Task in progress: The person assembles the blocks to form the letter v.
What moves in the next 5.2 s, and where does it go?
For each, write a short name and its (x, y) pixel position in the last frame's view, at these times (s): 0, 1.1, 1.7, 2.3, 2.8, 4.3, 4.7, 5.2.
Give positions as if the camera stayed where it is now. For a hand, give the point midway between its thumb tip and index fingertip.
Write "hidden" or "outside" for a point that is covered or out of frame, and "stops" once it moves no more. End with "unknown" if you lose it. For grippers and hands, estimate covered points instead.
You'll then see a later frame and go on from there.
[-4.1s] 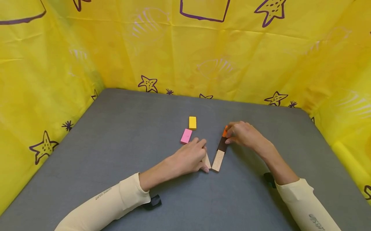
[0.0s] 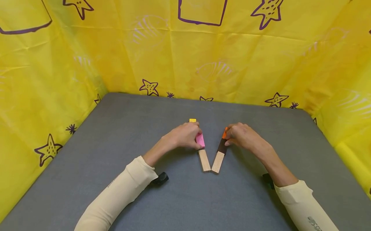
left hand: (199, 143) (198, 144) (198, 146) (197, 146) (198, 144) (194, 123) stops

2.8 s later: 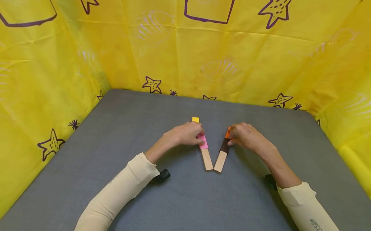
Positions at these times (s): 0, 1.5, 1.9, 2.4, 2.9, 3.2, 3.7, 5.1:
yellow block: (196, 120) (196, 123) (196, 123) (195, 123) (200, 122) (201, 122) (200, 126) (200, 130)
left hand: (200, 142) (197, 121) (197, 123) (197, 123) (201, 121) (203, 122) (201, 126) (201, 132)

